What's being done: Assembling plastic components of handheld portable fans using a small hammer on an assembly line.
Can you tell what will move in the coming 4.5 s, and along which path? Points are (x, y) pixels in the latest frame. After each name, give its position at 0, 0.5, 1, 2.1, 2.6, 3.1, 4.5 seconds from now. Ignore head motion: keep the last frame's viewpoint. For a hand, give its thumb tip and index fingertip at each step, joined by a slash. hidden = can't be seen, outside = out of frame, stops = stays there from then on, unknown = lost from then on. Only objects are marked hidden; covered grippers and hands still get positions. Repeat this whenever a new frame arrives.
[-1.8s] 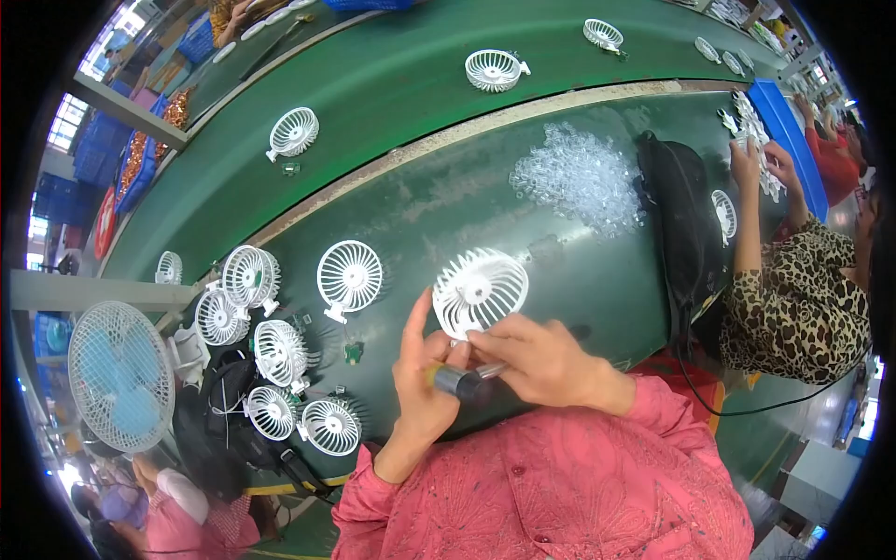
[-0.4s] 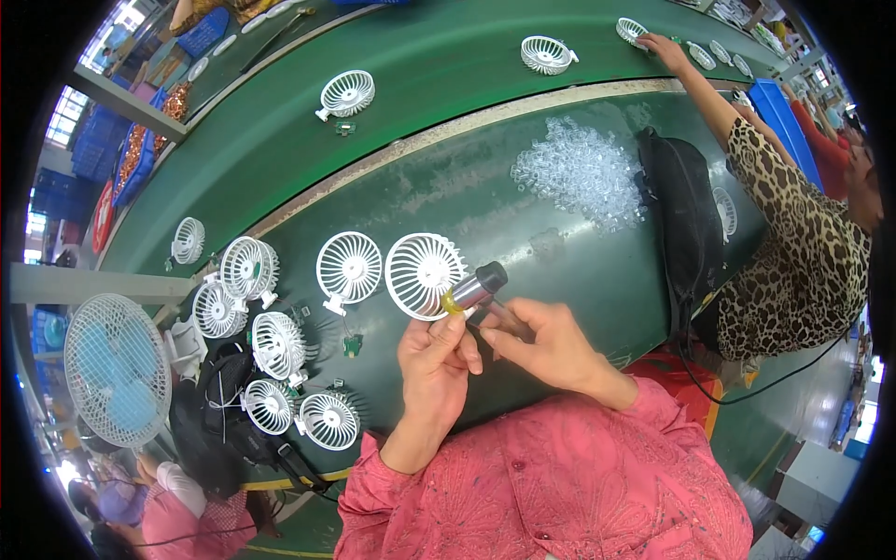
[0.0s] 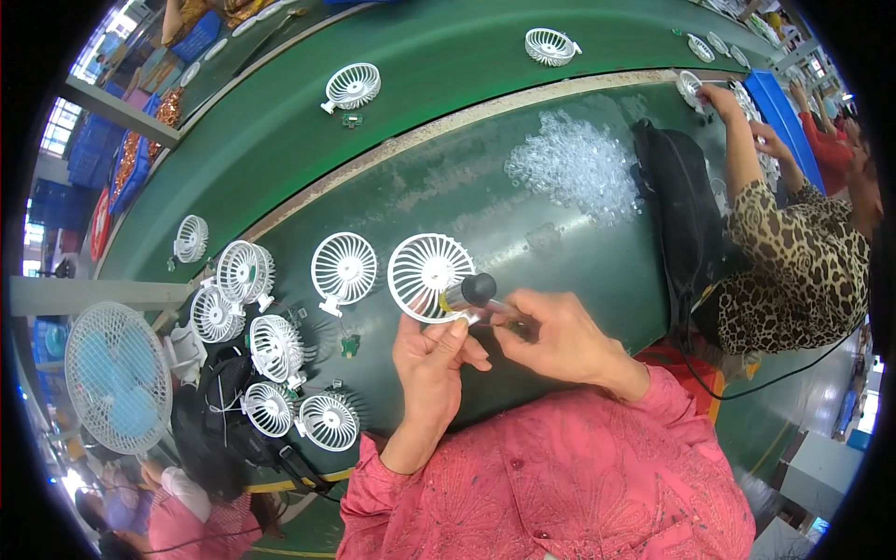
small mallet with yellow and black head: (472, 293) (472, 302) (461, 315) (498, 261) (536, 233) (524, 217) (514, 236)
white plastic fan housing: (431, 277) (443, 283) (454, 281) (439, 330) (432, 340) (439, 336) (460, 334)
left hand: (460, 322)/(444, 294) (459, 331)/(436, 301) (461, 335)/(423, 294) (468, 353)/(468, 329) (462, 363)/(461, 338) (474, 347)/(434, 301) (488, 353)/(434, 295)
right hand: (505, 330)/(508, 316) (509, 333)/(512, 314) (496, 338)/(493, 323) (525, 298)/(526, 274) (549, 268)/(556, 266) (534, 263)/(541, 258) (503, 299)/(498, 295)

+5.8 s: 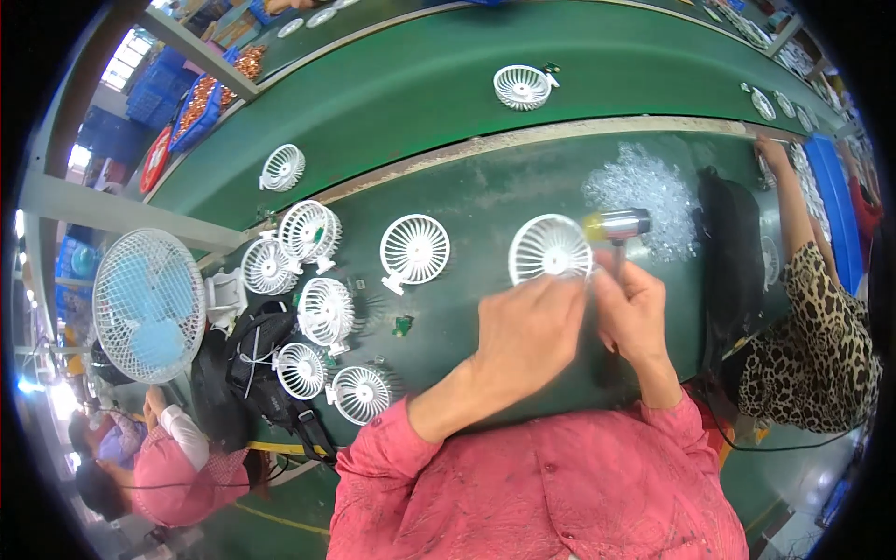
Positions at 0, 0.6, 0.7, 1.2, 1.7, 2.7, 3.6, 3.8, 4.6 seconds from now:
small mallet with yellow and black head: (617, 225) (579, 219) (580, 213) (564, 207) (564, 269) (551, 277) (629, 217) (575, 224) (565, 251)
white plastic fan housing: (550, 253) (557, 285) (557, 278) (547, 270) (484, 267) (480, 281) (500, 320) (503, 304) (509, 299)
left hand: (577, 297)/(575, 289) (520, 320)/(526, 309) (525, 314)/(542, 314) (522, 297)/(551, 304) (523, 293)/(539, 292) (528, 300)/(522, 287) (544, 325)/(549, 320) (549, 351)/(545, 326) (522, 341)/(529, 318)
right hand: (591, 274)/(585, 259) (582, 265)/(574, 279) (580, 258)/(573, 279) (567, 253)/(565, 274) (566, 303)/(559, 287) (568, 315)/(566, 299) (596, 278)/(598, 281) (564, 278)/(565, 284) (586, 280)/(588, 273)

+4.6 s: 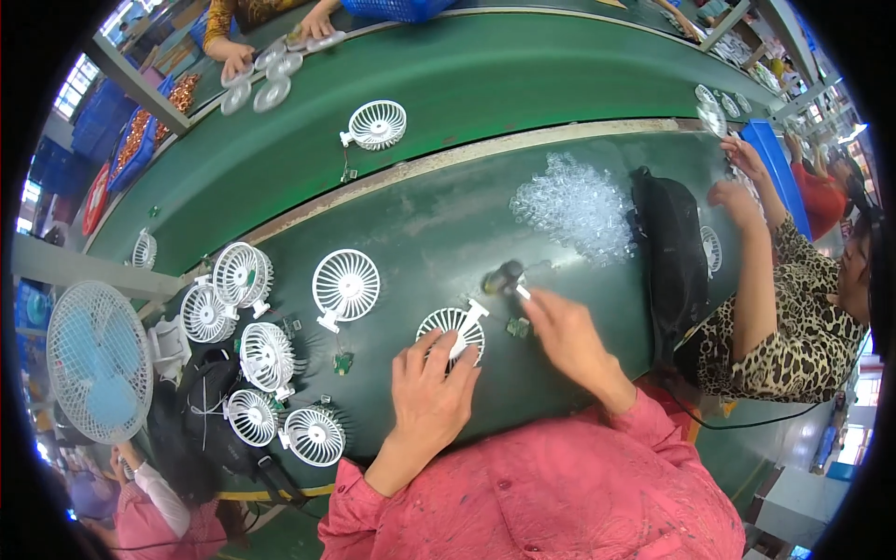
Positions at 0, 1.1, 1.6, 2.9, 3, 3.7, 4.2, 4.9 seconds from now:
small mallet with yellow and black head: (505, 279) (527, 238) (505, 252) (528, 250) (531, 244) (498, 270) (508, 248) (471, 298)
white plastic fan housing: (449, 340) (453, 349) (473, 349) (480, 327) (468, 310) (343, 113) stops
white plastic fan housing: (346, 284) (346, 284) (346, 284) (346, 284) (346, 284) (437, 314) (488, 318) (434, 296)
left hand: (469, 372)/(474, 350) (475, 360)/(443, 313) (487, 369)/(463, 315) (474, 336)/(444, 297) (467, 322)/(438, 286) (467, 341)/(408, 271) (457, 353)/(437, 328) (444, 335)/(431, 328)
right hand: (529, 306)/(531, 298) (523, 288)/(519, 298) (508, 302)/(499, 311) (510, 301)/(506, 297) (516, 295)/(511, 290) (492, 324)/(483, 311) (513, 287)/(519, 310) (478, 349)/(482, 357)

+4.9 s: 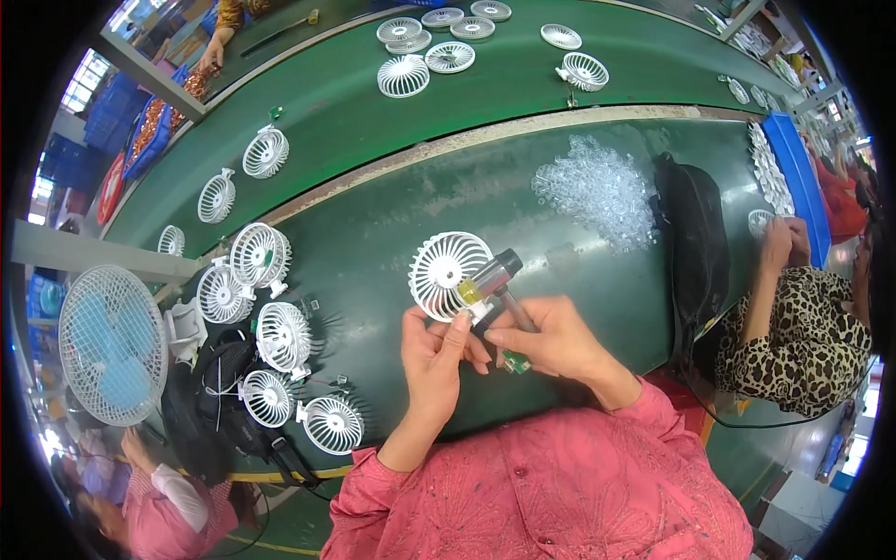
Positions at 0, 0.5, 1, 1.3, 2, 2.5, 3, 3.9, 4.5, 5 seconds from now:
small mallet with yellow and black head: (490, 279) (480, 329) (480, 355) (484, 366) (487, 341) (494, 301) (483, 341) (536, 234) (509, 241) (511, 238)
white plastic fan housing: (452, 276) (466, 272) (458, 274) (476, 275) (496, 282) (475, 259) (491, 282) (482, 320) (488, 327) (497, 323)
white plastic fan housing: (216, 197) (216, 197) (216, 197) (216, 197) (216, 197) (216, 197) (216, 197) (329, 120) (361, 135) (318, 349)
white plastic fan housing: (265, 153) (265, 153) (265, 153) (265, 153) (265, 153) (265, 153) (265, 153) (265, 153) (430, 103) (382, 326)
left hand: (461, 315)/(448, 308) (467, 327)/(465, 293) (480, 327)/(451, 290) (484, 338)/(429, 287) (479, 338)/(424, 287) (473, 312)/(435, 278) (480, 335)/(445, 291) (384, 153)/(372, 106) (405, 151)/(398, 141) (385, 347)/(383, 333)
right hand: (495, 331)/(499, 340) (513, 354)/(502, 333) (512, 355)/(499, 326) (515, 348)/(507, 312) (514, 350)/(506, 325) (509, 334)/(508, 305) (520, 353)/(507, 330) (519, 293)/(516, 299) (516, 289)/(518, 294) (519, 282)/(529, 290)

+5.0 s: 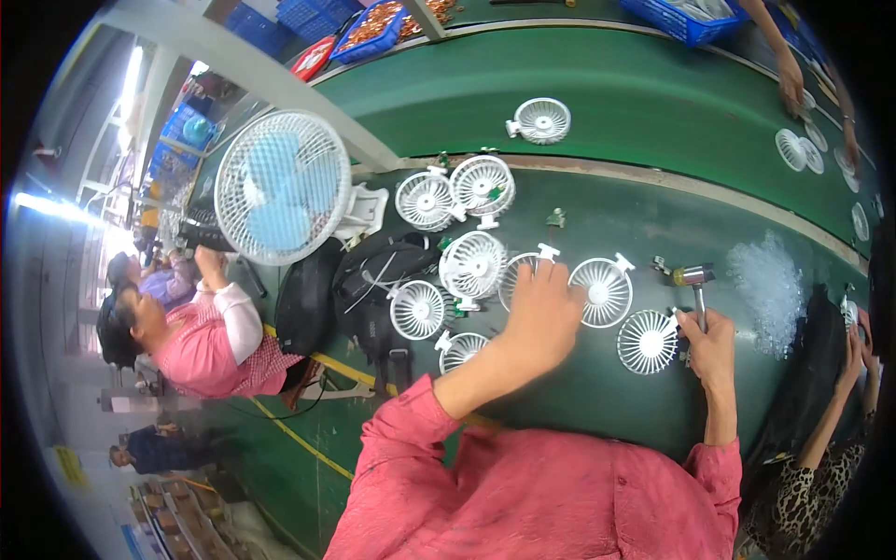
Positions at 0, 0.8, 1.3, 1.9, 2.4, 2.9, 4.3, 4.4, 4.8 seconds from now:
small mallet with yellow and black head: (693, 277) (730, 319) (749, 284) (757, 293) (713, 290) (708, 289) (855, 303) (866, 297) (868, 297)
white plastic fan housing: (648, 342) (639, 332) (634, 337) (649, 341) (648, 351) (658, 352) (635, 175) (628, 165) (615, 134)
white plastic fan housing: (599, 291) (592, 288) (585, 282) (574, 262) stops
left hand: (567, 311)/(572, 299) (623, 370)/(646, 356) (607, 348)/(598, 301) (650, 371)/(645, 312) (642, 380)/(658, 321) (649, 381)/(668, 322) (604, 194)/(596, 133) (599, 183)/(586, 127) (585, 150)/(567, 101)
right hand: (683, 316)/(684, 328) (722, 359)/(728, 338) (743, 320)/(749, 319) (737, 329)/(738, 330) (700, 327)/(684, 335) (695, 322)/(676, 334) (855, 321)/(853, 316) (857, 315)/(856, 311) (861, 312)/(858, 308)

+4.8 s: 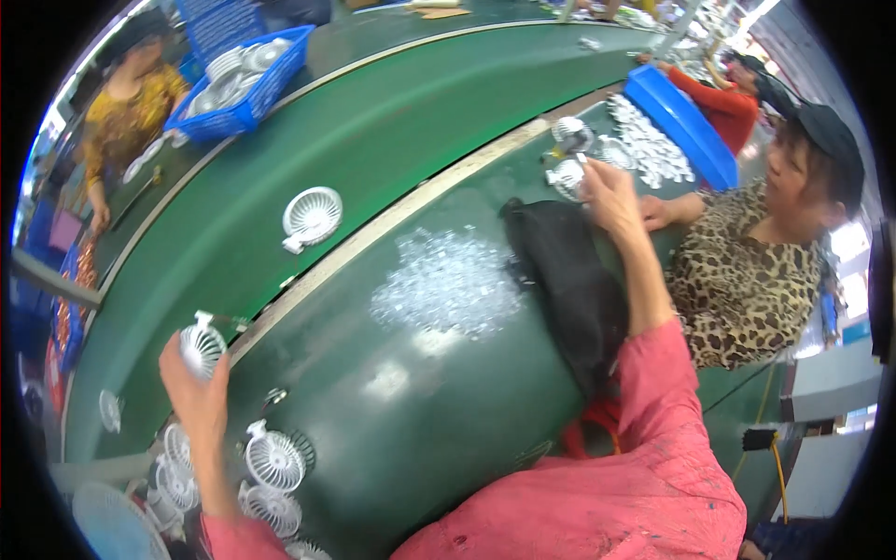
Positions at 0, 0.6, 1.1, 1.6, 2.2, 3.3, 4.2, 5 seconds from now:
small mallet with yellow and black head: (575, 144) (496, 228) (622, 272) (494, 303) (375, 381) (377, 441) (391, 522) (388, 533)
white plastic fan housing: (202, 351) (200, 342) (168, 297) (223, 300) stops
white plastic fan housing: (312, 216) (312, 216) (312, 216) (376, 188) (400, 401) (370, 392) (366, 400) (387, 395)
left hand: (214, 363)/(173, 337) (231, 345)/(185, 311) (217, 276)/(201, 250) (347, 228)/(349, 227) (388, 505)/(389, 486) (350, 482)/(356, 464) (375, 490)/(364, 454) (378, 495)/(315, 460)
right hand: (578, 167)/(573, 165) (517, 273)/(501, 259) (569, 303)/(563, 308) (478, 343)/(483, 350) (394, 411)/(399, 393) (389, 472)/(415, 473) (422, 507)/(395, 478) (412, 497)/(375, 482)

